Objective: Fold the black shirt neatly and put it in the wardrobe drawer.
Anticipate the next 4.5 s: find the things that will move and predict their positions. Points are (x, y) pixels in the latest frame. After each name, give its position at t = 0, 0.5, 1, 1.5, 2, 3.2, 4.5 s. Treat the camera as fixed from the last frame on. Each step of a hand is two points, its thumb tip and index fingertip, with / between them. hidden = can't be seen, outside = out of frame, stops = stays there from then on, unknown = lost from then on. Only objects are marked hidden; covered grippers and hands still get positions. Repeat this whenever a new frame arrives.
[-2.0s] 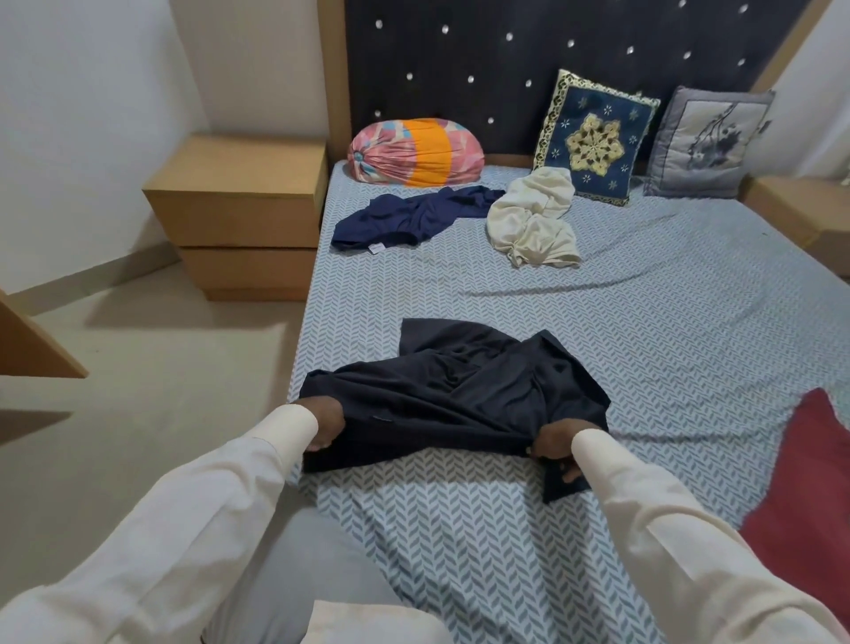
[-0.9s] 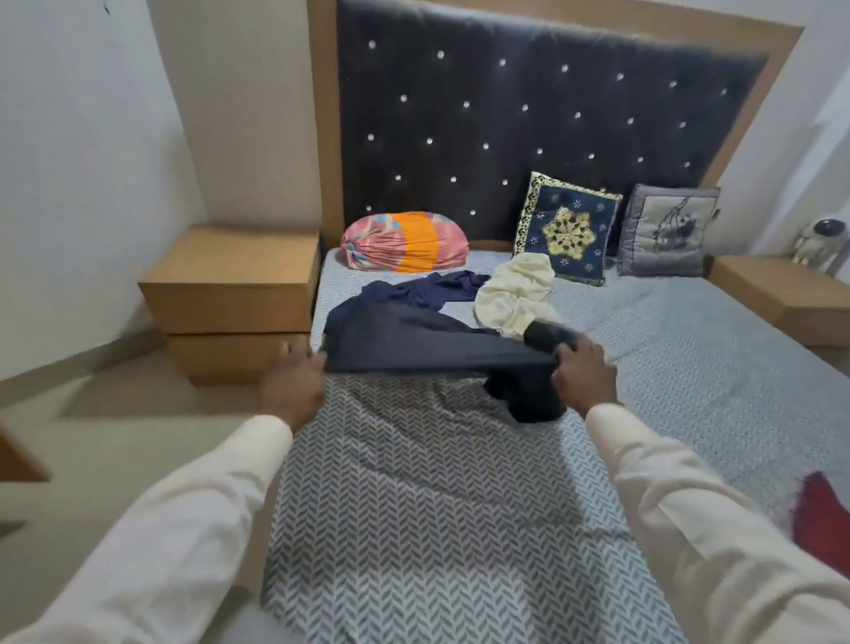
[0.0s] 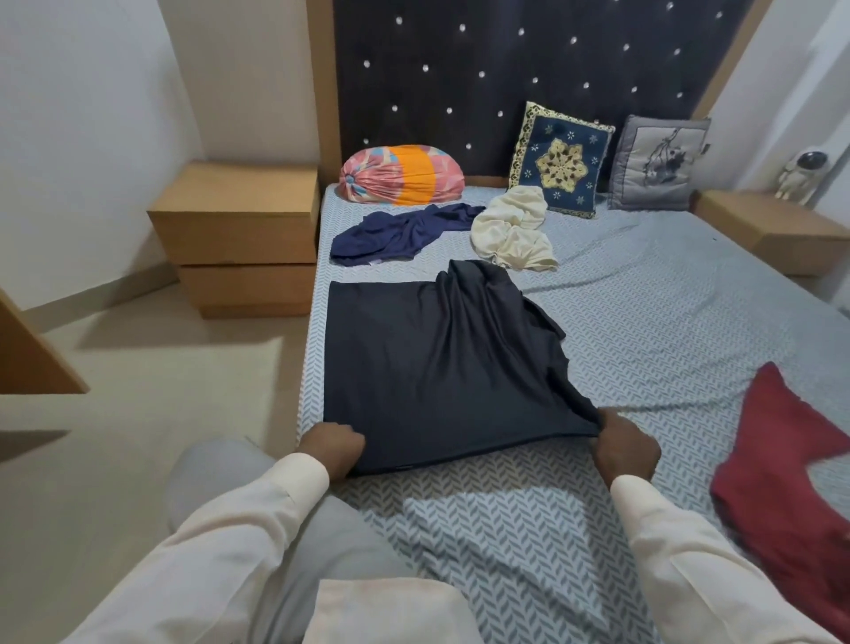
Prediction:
black polo shirt: (445, 372) (451, 394) (460, 387) (461, 384) (459, 382) (477, 386) (464, 370)
left hand: (339, 450)/(342, 444) (372, 497)/(356, 490) (425, 456)/(418, 389) (438, 450)/(412, 383) (438, 452)/(416, 378) (437, 382)/(426, 334) (417, 348)/(404, 290)
right hand: (603, 439)/(600, 428) (579, 471)/(610, 458) (620, 437)/(631, 440) (614, 403)/(622, 406) (643, 415)/(649, 417) (601, 319)/(607, 325) (541, 285)/(543, 288)

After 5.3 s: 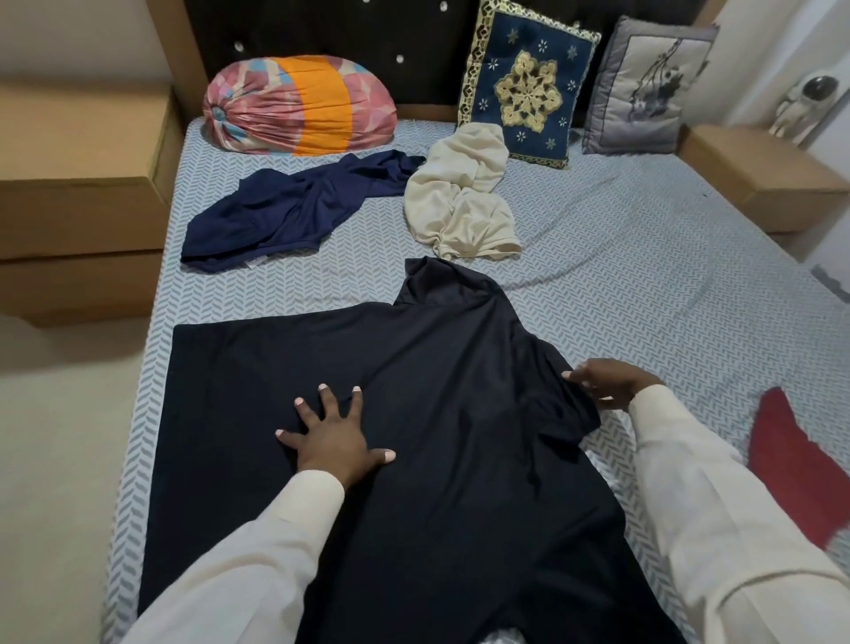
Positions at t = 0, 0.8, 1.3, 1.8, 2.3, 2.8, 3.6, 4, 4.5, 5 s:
black polo shirt: (385, 458) (387, 470) (391, 497) (387, 540) (386, 562) (395, 588) (381, 489) (371, 446) (366, 443) (363, 445)
left hand: (396, 448)/(357, 387) (406, 526)/(386, 462) (360, 634)/(351, 570) outside outside outside (160, 587)/(154, 605) (154, 517)/(150, 515) (363, 567)/(370, 511) (363, 567)/(374, 497)
right hand: (563, 382)/(575, 384) (604, 477)/(616, 497) (667, 554)/(665, 572) outside outside outside (487, 506)/(483, 502) (453, 451)/(451, 448) (487, 583)/(492, 551) (612, 400)/(616, 387)

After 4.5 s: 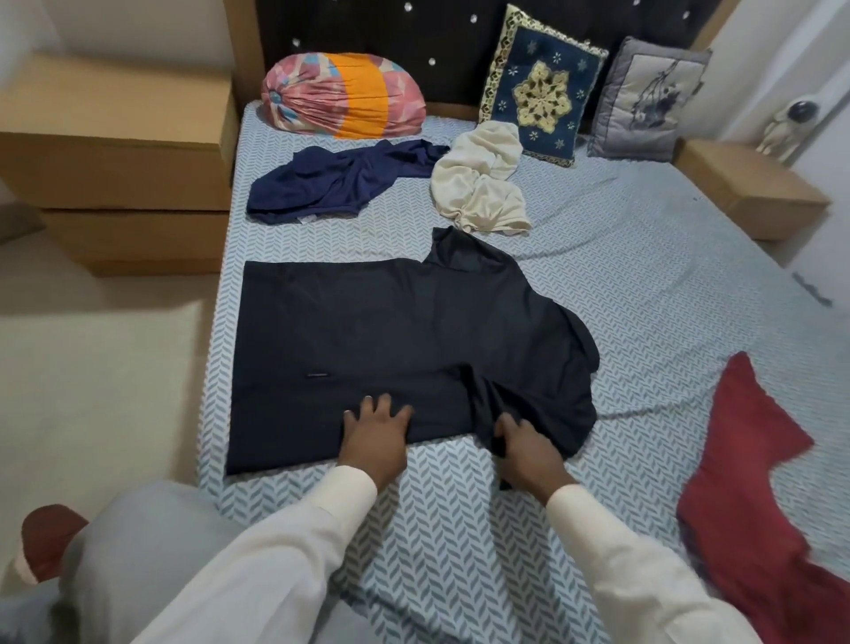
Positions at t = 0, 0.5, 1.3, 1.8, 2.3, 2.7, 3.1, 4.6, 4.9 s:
black polo shirt: (405, 352) (403, 352) (406, 351) (404, 350) (387, 362) (388, 361) (406, 358) (408, 370) (409, 371)
left hand: (400, 441)/(406, 404) (400, 442)/(410, 394) (412, 443)/(404, 386) (314, 378)/(301, 362) (280, 281)/(289, 257) (263, 270)/(267, 268) (245, 346)/(258, 334) (402, 403)/(393, 336) (401, 402)/(394, 336)
right hand: (496, 463)/(501, 441) (602, 327)/(605, 319) (553, 362)/(560, 361) (462, 338)/(448, 317) (430, 272)/(419, 262) (431, 268)/(436, 268) (456, 315)/(456, 306) (581, 325)/(586, 320) (519, 304)/(532, 299)

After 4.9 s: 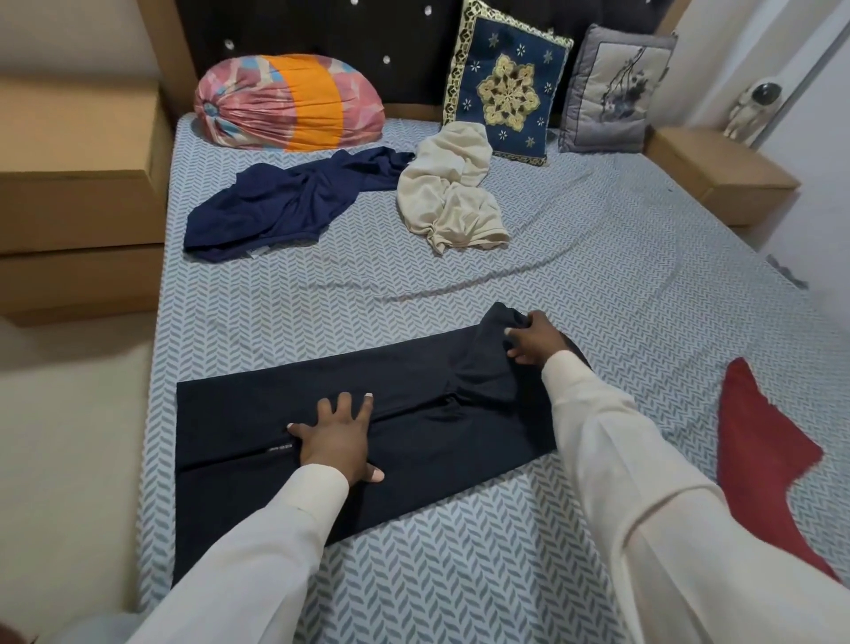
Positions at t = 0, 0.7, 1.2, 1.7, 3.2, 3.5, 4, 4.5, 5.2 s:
black polo shirt: (388, 428) (384, 426) (386, 426) (386, 423) (389, 426) (385, 426) (408, 427) (409, 430) (432, 421)
left hand: (382, 472)/(367, 390) (384, 472)/(366, 389) (384, 472)/(367, 389) (384, 472)/(366, 389) (385, 475)/(363, 380) (387, 464)/(353, 386) (228, 521)/(184, 487) (212, 536)/(205, 543) (333, 524)/(303, 477)
right hand: (505, 334)/(519, 327) (531, 332)/(552, 318) (508, 399)/(500, 374) (484, 391)/(518, 414) (501, 355)/(517, 343) (496, 355)/(518, 332) (310, 421)/(304, 401) (154, 473)/(198, 410) (284, 421)/(300, 388)

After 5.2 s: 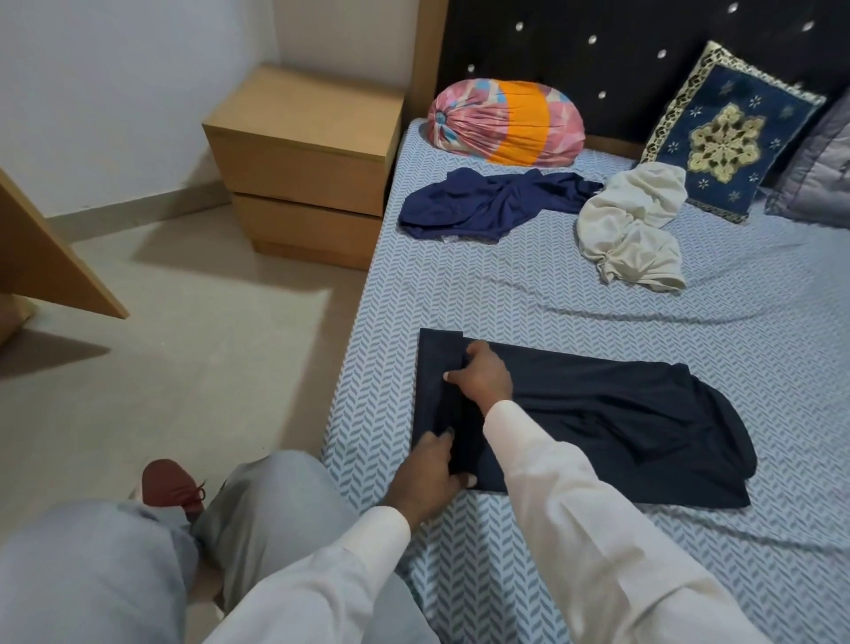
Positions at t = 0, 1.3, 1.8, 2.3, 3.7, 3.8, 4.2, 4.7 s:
black polo shirt: (578, 422) (509, 415) (536, 427) (549, 430) (507, 415) (464, 409) (429, 419) (432, 415)
left hand: (473, 469)/(454, 425) (382, 447)/(399, 420) (445, 487)/(457, 443) (459, 501)/(465, 474) (408, 436)/(396, 432) (362, 414)/(354, 410) (436, 460)/(421, 434) (456, 531)/(460, 479)
right hand: (446, 377)/(463, 356) (390, 382)/(403, 341) (574, 412)/(577, 368) (600, 442)/(628, 392) (426, 379)/(443, 352) (392, 362)/(409, 340) (472, 398)/(469, 400) (536, 405)/(505, 380)

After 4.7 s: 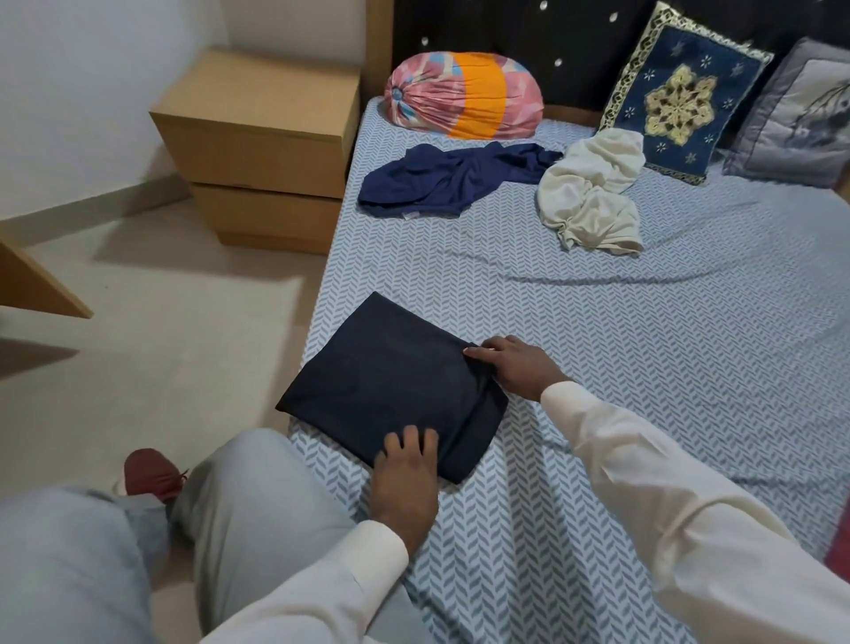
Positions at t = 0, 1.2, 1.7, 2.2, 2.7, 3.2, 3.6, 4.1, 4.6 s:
black polo shirt: (394, 385) (443, 449) (434, 411) stops
left hand: (421, 491)/(422, 442) (355, 371)/(369, 363) (379, 441)/(350, 440) (363, 428)/(339, 416) (372, 340)/(365, 340) (365, 342)/(362, 345) (369, 357)/(355, 380) (375, 457)/(361, 434) (389, 396)/(381, 349)
right hand: (497, 369)/(467, 347) (549, 392)/(549, 396) (489, 451)/(507, 454) (506, 415)/(523, 420) (507, 352)/(505, 352) (508, 357)/(511, 364) (507, 357)/(512, 380) (496, 469)/(505, 475) (489, 402)/(491, 362)

